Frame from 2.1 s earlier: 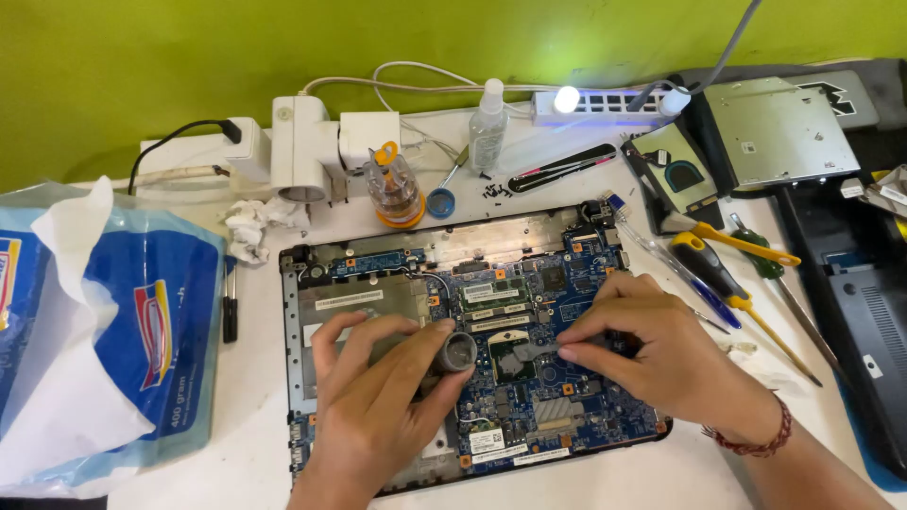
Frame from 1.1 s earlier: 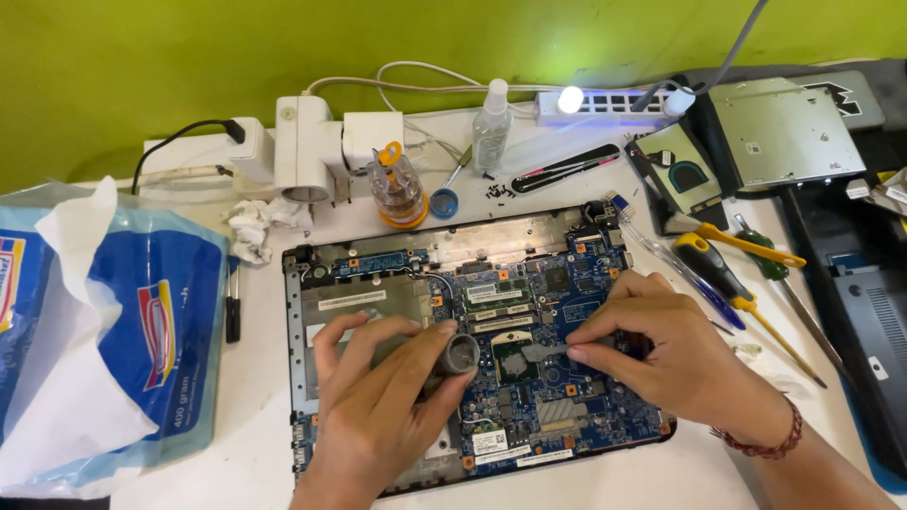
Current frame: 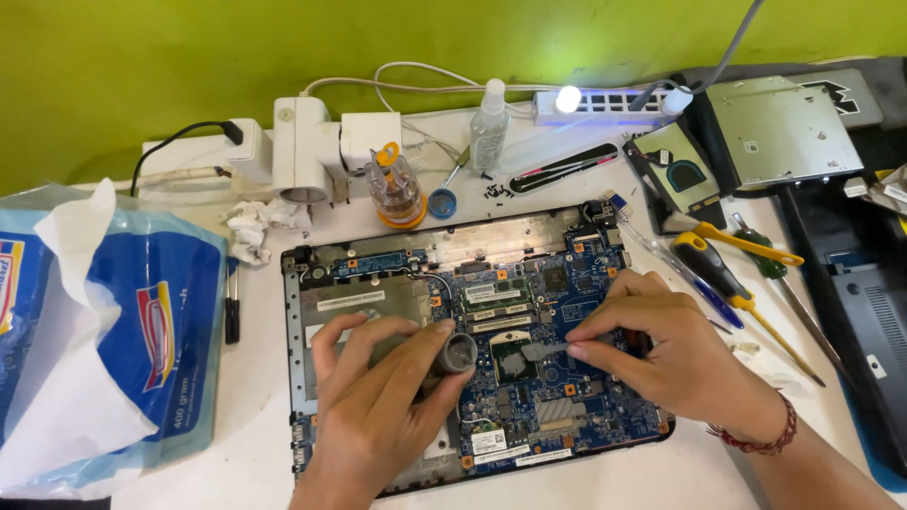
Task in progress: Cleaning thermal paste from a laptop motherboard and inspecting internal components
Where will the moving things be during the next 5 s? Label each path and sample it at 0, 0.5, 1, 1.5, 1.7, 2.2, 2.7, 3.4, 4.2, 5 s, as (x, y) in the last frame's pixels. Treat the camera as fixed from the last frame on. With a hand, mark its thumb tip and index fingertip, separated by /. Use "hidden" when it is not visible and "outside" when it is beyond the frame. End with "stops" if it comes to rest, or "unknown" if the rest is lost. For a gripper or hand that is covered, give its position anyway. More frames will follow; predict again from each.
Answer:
small gray thermal paste jar: (456, 354) (462, 356) (466, 359) (464, 358) (475, 364) (429, 349) (429, 346) (421, 333) (491, 253) (510, 283)
small plastic paste spatula: (556, 347) (583, 293) (573, 333) (561, 351) (550, 369) (631, 288) (650, 257) (639, 272) (590, 188) (561, 260)
left hand: (468, 361)/(449, 326) (469, 363)/(453, 328) (467, 363)/(461, 328) (471, 364)/(459, 327) (473, 369)/(466, 341) (460, 347)/(418, 332) (459, 345)/(412, 343) (419, 337)/(408, 294) (501, 269)/(495, 224) (521, 302)/(509, 251)
right hand: (573, 352)/(567, 339) (606, 297)/(607, 292) (585, 348)/(597, 352) (590, 364)/(572, 350) (580, 388)/(566, 370) (637, 301)/(670, 308) (652, 269)/(684, 293) (657, 277)/(685, 284) (599, 171)/(606, 145) (574, 242)/(591, 230)

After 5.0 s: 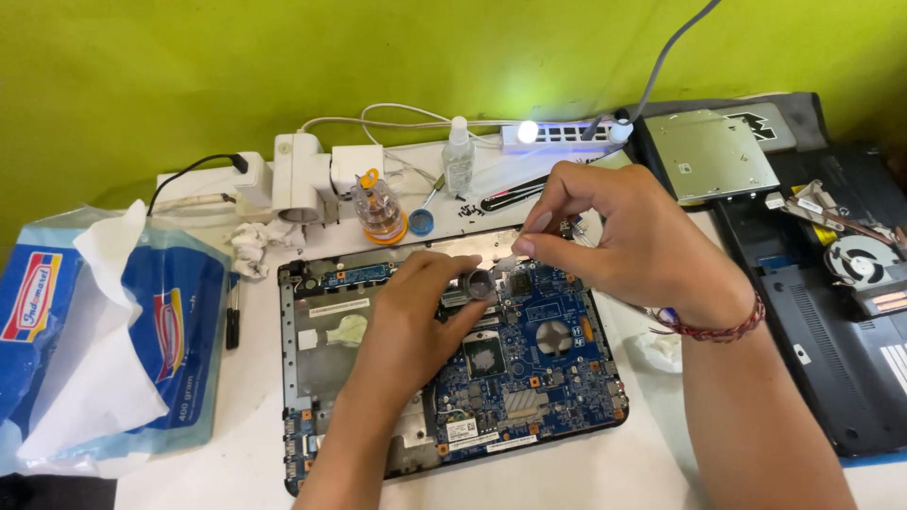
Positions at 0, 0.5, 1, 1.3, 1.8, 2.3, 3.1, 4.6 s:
small plastic paste spatula: (513, 259) (502, 259) (501, 265) (493, 273) (481, 270) (485, 268) (493, 263) (501, 261)
left hand: (488, 302)/(476, 257) (491, 301)/(467, 265) (487, 299)/(466, 258) (487, 301)/(469, 259) (482, 296)/(473, 267) (480, 299)/(472, 265) (498, 303)/(470, 272) (477, 288)/(457, 263)
right hand: (523, 245)/(536, 234) (510, 253)/(519, 241) (503, 262)/(522, 262) (489, 275)/(501, 275) (487, 280)/(498, 276) (487, 267)/(495, 261) (495, 254)/(504, 239) (504, 249)/(508, 241)

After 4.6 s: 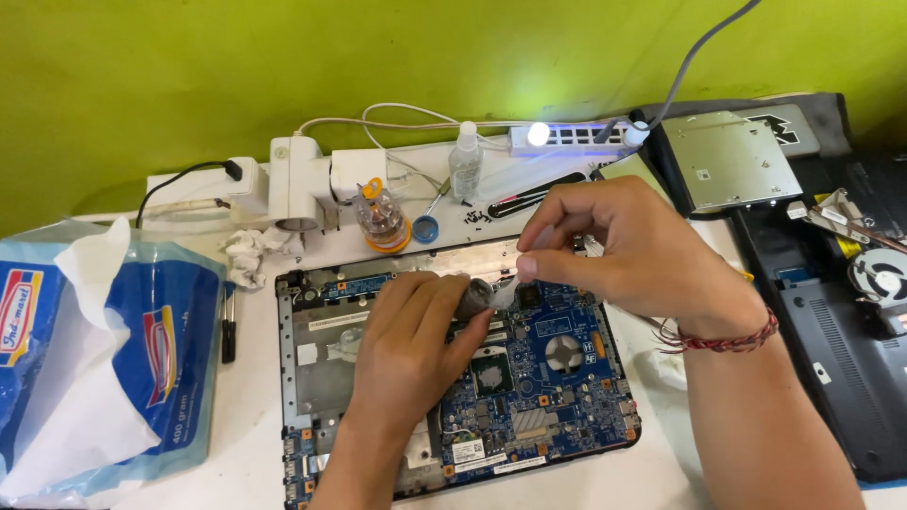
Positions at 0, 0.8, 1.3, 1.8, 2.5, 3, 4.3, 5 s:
small plastic paste spatula: (514, 280) (561, 295) (559, 295) (559, 299) (569, 295) (566, 293) (562, 297) (557, 292)
right hand: (518, 268)/(522, 259) (584, 308)/(576, 296) (578, 309)/(570, 291) (577, 314)/(571, 295) (586, 312)/(580, 297) (587, 301)/(583, 282) (586, 306)/(580, 288) (584, 291)/(567, 278)

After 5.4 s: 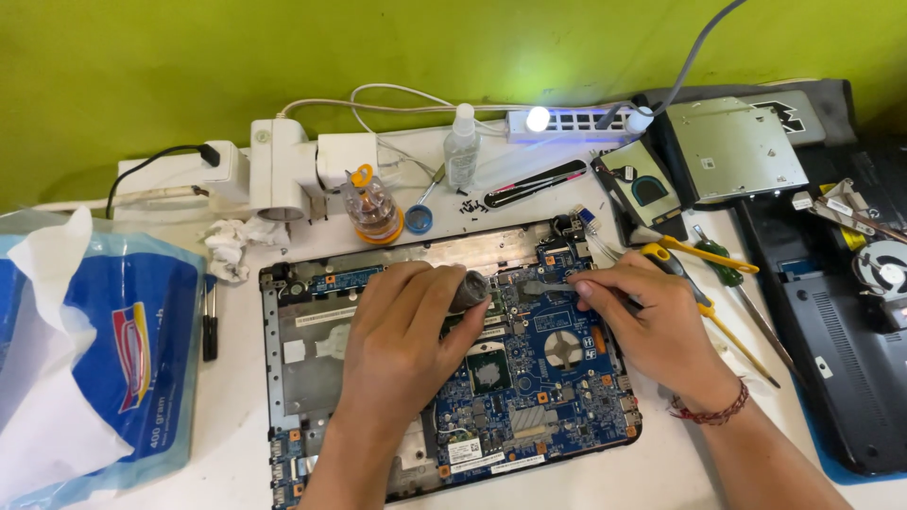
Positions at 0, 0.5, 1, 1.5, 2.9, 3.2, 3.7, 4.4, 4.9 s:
small plastic paste spatula: (557, 286) (568, 277) (584, 292) (573, 287) (542, 305) stops
right hand: (584, 291)/(571, 277) (593, 286)/(583, 267) (607, 279)/(599, 268) (589, 293)/(588, 281) (552, 336)/(550, 331) (549, 340)/(546, 331) (552, 329)/(546, 324) (548, 335)/(549, 335) (550, 334)/(548, 334)

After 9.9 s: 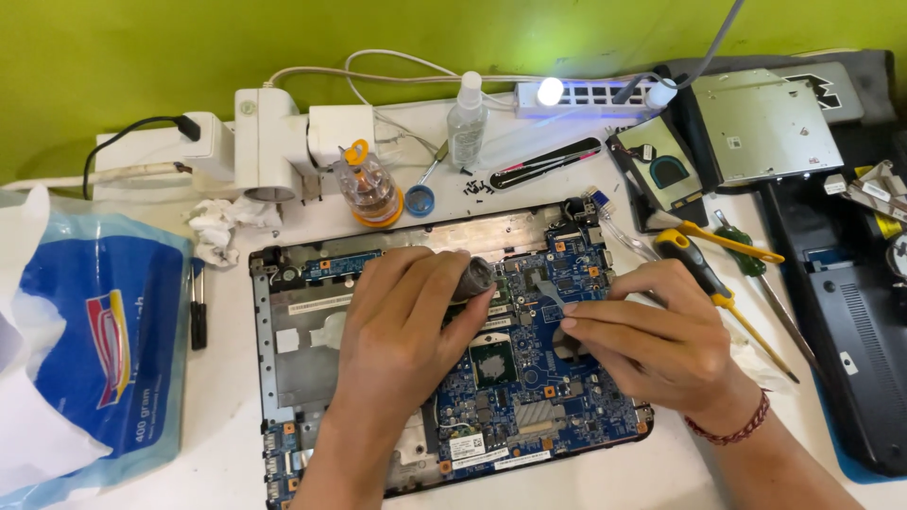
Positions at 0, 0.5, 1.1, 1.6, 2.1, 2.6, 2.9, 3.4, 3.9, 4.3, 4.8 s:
small gray thermal paste jar: (475, 276) (474, 275) (475, 276) (476, 276) (484, 284) (512, 311) (518, 315) (495, 295) stops
small plastic paste spatula: (558, 300) (556, 304) (563, 296) (571, 284) (619, 275) (548, 322) (546, 329) (582, 281) (562, 295) stops
left hand: (486, 282)/(464, 261) (486, 282)/(464, 260) (485, 281)/(465, 262) (488, 285)/(466, 260) (490, 298)/(479, 250) (513, 319)/(513, 292) (509, 318)/(516, 297) (500, 297)/(492, 272) (494, 298)/(487, 268) stops
right hand: (571, 323)/(564, 323) (568, 325)/(560, 325) (575, 319)/(567, 318) (589, 296)/(581, 292) (647, 303)/(649, 294) (590, 347)/(574, 330) (584, 338)/(567, 329) (627, 295)/(616, 279) (576, 319)/(580, 312) stops

